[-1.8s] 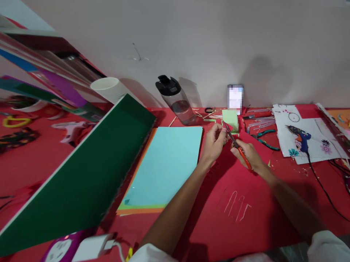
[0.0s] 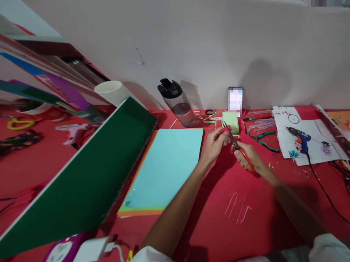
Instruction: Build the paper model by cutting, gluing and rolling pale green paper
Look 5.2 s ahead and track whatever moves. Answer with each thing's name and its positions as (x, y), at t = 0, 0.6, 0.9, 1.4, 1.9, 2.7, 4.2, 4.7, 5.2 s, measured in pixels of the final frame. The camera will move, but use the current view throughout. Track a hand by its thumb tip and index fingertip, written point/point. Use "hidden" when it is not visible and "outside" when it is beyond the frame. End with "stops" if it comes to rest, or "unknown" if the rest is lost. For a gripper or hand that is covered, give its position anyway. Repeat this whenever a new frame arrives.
scissors with red and yellow handles: (236, 144) (236, 144) (236, 144) (236, 144) (236, 144) (238, 141) (275, 124) (275, 124) (280, 123)
large red paper sheet with cutouts: (237, 183) (237, 183) (237, 183) (237, 183) (237, 183) (237, 183) (237, 183) (237, 183) (243, 178)
small red paper piece: (226, 130) (226, 130) (226, 131) (227, 131) (226, 131) (227, 133) (235, 137) stops
left hand: (228, 132)/(227, 139) (228, 132)/(227, 139) (229, 132)/(226, 140) (230, 133)/(228, 140) (230, 133)/(228, 141) (231, 136)/(230, 141) (232, 148)/(237, 147) (234, 156)/(237, 152) (235, 159)/(242, 156)
right hand: (231, 151)/(232, 152) (230, 153)/(232, 152) (229, 153)/(232, 152) (231, 151)/(232, 152) (230, 150)/(233, 153) (232, 147)/(234, 150) (257, 127)/(265, 122) (257, 127)/(264, 122) (263, 126)/(270, 120)

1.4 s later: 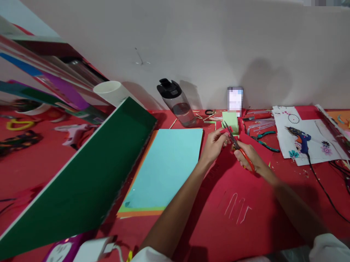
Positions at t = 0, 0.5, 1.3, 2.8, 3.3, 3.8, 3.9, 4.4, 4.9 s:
scissors with red and yellow handles: (236, 144) (236, 144) (238, 141) (275, 124) (274, 124) (280, 122) (282, 121) (287, 120) (288, 120)
large red paper sheet with cutouts: (237, 183) (237, 183) (237, 183) (237, 183) (237, 183) (243, 179) (246, 193) (237, 203) (233, 204)
small red paper piece: (226, 131) (226, 131) (227, 133) (235, 137) stops
left hand: (230, 133)/(228, 140) (230, 133)/(228, 141) (231, 136)/(230, 141) (232, 148)/(237, 147) (234, 156)/(237, 152) (235, 159)/(242, 156) (235, 160)/(241, 157) (228, 170)/(234, 169) (229, 166)/(235, 168)
right hand: (231, 151)/(232, 152) (230, 150)/(233, 153) (231, 147)/(234, 150) (257, 127)/(265, 122) (257, 127)/(264, 122) (263, 126)/(270, 120) (264, 125)/(271, 119) (269, 124)/(275, 117) (269, 123)/(275, 116)

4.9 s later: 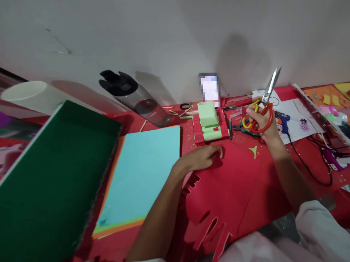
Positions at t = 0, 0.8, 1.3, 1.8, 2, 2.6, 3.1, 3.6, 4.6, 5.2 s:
scissors with red and yellow handles: (264, 102) (257, 105) (255, 106) (254, 106) (255, 106) (248, 111) (236, 119) (233, 120) (216, 133) (216, 134)
large red paper sheet with cutouts: (220, 195) (232, 190) stops
small red paper piece: (215, 129) hidden hidden hidden hidden hidden (218, 130) (213, 123) (204, 120) (204, 120)
left hand: (214, 159)/(221, 159) (224, 139)/(228, 138) (220, 137)/(219, 130) (221, 137)/(220, 131) (221, 137)/(220, 131) (231, 147)/(235, 149) (221, 128)/(216, 134) (213, 124)/(211, 133) (204, 121)/(203, 129) (203, 121)/(203, 130)
right hand: (246, 109)/(252, 100) (239, 113)/(246, 104) (238, 114)/(245, 105) (237, 115)/(244, 106) (237, 115)/(243, 107) (232, 118)/(238, 109) (218, 128)/(227, 119) (217, 132)/(224, 121) (209, 140)/(209, 140) (209, 140)/(212, 142)

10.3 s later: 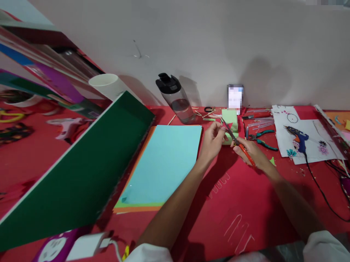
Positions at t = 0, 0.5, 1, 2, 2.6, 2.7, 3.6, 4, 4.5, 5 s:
left hand: (226, 127)/(223, 132) (226, 127)/(222, 132) (228, 128)/(224, 134) (231, 128)/(225, 136) (229, 128)/(228, 137) (229, 128)/(228, 138) (230, 128)/(227, 138) stops

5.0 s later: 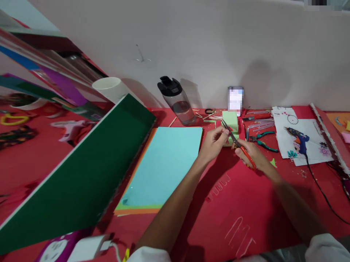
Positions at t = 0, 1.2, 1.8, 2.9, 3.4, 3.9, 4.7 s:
scissors with red and yellow handles: (237, 143) (236, 145) (236, 144) (259, 131) (268, 154) (266, 158) (268, 158)
small red paper piece: (226, 129) (226, 131) (226, 132) (227, 134) (237, 162) hidden hidden
left hand: (230, 130)/(226, 141) (229, 132)/(225, 141) (229, 133)/(225, 142) (228, 133)/(226, 139) (231, 163)/(235, 166) (236, 148)/(236, 139) (235, 146)/(233, 138)
right hand: (232, 149)/(234, 152) (232, 150)/(232, 152) (233, 149)/(233, 151) (251, 134)/(251, 135) (271, 163)/(268, 158) (272, 166)/(266, 160) (272, 164)/(270, 158)

